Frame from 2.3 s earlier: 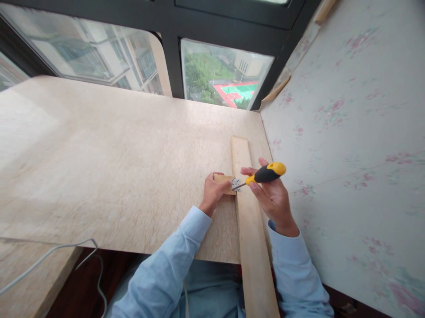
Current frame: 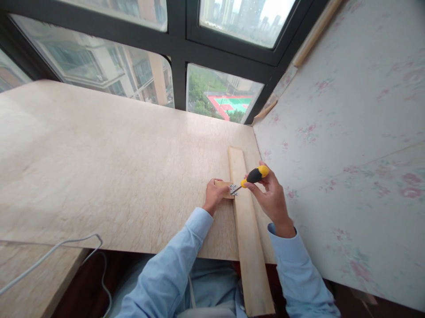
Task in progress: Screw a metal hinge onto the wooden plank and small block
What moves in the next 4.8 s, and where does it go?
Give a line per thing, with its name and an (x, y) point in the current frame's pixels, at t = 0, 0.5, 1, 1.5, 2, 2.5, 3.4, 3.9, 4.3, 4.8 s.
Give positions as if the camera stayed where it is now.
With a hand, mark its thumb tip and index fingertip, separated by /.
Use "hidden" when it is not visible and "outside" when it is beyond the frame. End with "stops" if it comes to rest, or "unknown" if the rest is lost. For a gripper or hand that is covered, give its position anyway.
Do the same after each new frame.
yellow and black screwdriver: (252, 178) (254, 176) (255, 177) (254, 177) (253, 178) (253, 178) (261, 175) (264, 173) (262, 173) (257, 174)
right hand: (246, 183)/(258, 163) (254, 182)/(261, 163) (247, 183)/(259, 164) (246, 184)/(255, 169) (244, 185)/(254, 167) (243, 183)/(252, 175) (249, 180)/(259, 177) (254, 177)/(261, 171) (252, 177)/(259, 170) (253, 179)/(254, 169)

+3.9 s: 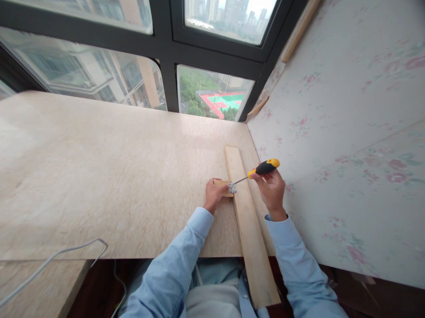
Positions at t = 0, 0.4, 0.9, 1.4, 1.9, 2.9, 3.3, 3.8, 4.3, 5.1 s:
yellow and black screwdriver: (260, 170) (258, 169) (254, 171) (256, 169) (255, 168) (264, 167) (255, 168) (254, 167) (256, 169) (251, 167)
right hand: (251, 174)/(257, 168) (250, 175)/(255, 167) (250, 176)/(250, 166) (245, 175)/(255, 165) (250, 174)/(257, 155) (252, 169)/(264, 165) (245, 172)/(255, 161) (245, 171)/(255, 161) (246, 173)/(257, 165) (242, 172)/(255, 156)

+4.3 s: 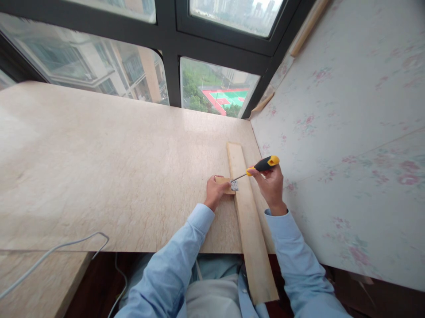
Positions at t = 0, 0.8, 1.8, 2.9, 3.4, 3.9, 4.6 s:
yellow and black screwdriver: (259, 167) (254, 164) (255, 163) (254, 164) (251, 163) (249, 163) (260, 161)
right hand: (249, 171)/(260, 163) (244, 170)/(258, 154) (249, 169)/(260, 149) (247, 171)/(253, 153) (244, 169)/(251, 161) (238, 171)/(245, 162) (251, 165)/(260, 163)

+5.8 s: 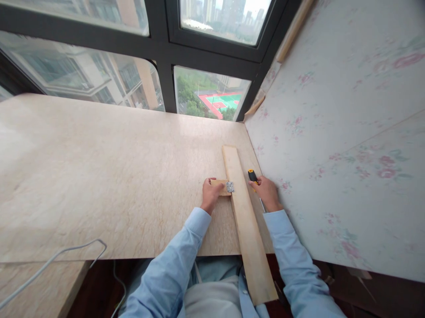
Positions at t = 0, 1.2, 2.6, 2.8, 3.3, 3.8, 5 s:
yellow and black screwdriver: (255, 181) (263, 185) stops
small wooden block with metal hinge: (221, 187) (220, 181) (240, 167) stops
long wooden plank: (245, 218) (241, 208) (244, 199) stops
left hand: (224, 184)/(216, 179) (218, 182)/(214, 177) (238, 190)/(244, 183) (233, 190)/(237, 183) (231, 188)/(230, 176) (232, 186)/(232, 176) (236, 172)/(229, 165)
right hand: (251, 182)/(254, 183) (234, 212)/(245, 197) (248, 180)/(252, 170) (246, 169)/(246, 164) (245, 166)/(245, 164) (248, 169)/(249, 168) (247, 168)/(246, 168)

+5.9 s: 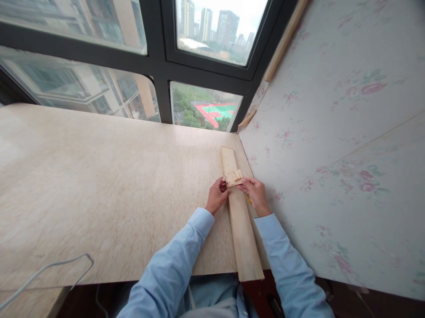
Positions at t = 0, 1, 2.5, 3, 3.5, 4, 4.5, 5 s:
small wooden block with metal hinge: (234, 178) (235, 179) (234, 178) (221, 176) (216, 182) (221, 181) (233, 177) (232, 179)
left hand: (230, 190)/(225, 177) (229, 191)/(227, 179) (229, 192)/(227, 181) (228, 188)/(221, 178) (217, 185)/(209, 178) (228, 186)/(221, 174) (229, 193)/(233, 187) (226, 190)/(220, 181)
right hand: (241, 180)/(241, 179) (241, 182)/(243, 183) (241, 181)/(240, 183) (220, 184)/(218, 184) (232, 193)/(229, 193) (234, 194)/(230, 194) (242, 189)/(243, 182) (237, 184)/(234, 174)

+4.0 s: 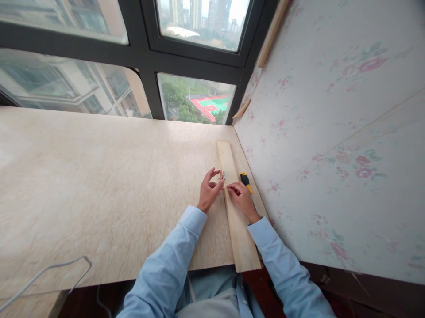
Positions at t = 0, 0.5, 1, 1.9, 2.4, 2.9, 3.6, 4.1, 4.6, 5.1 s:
small wooden block with metal hinge: (216, 176) (229, 171) (226, 173) (212, 176) (212, 174) (213, 173) (212, 174) (213, 173) (229, 170) (229, 170)
left hand: (224, 181)/(216, 168) (225, 187)/(229, 181) (222, 184)/(216, 176) (211, 177)/(209, 174) (212, 174)/(210, 174) (213, 173)/(210, 174) (211, 173)/(211, 174) (213, 171)/(212, 173) (228, 181)/(231, 176) (229, 188)/(235, 181)
right hand: (230, 188)/(226, 188) (237, 183)/(239, 175) (232, 178)/(229, 168) (225, 181)/(222, 180) (222, 179)/(219, 179) (222, 178)/(219, 178) (220, 176)/(218, 171) (219, 176)/(219, 170) (231, 172)/(228, 169) (234, 171)/(230, 167)

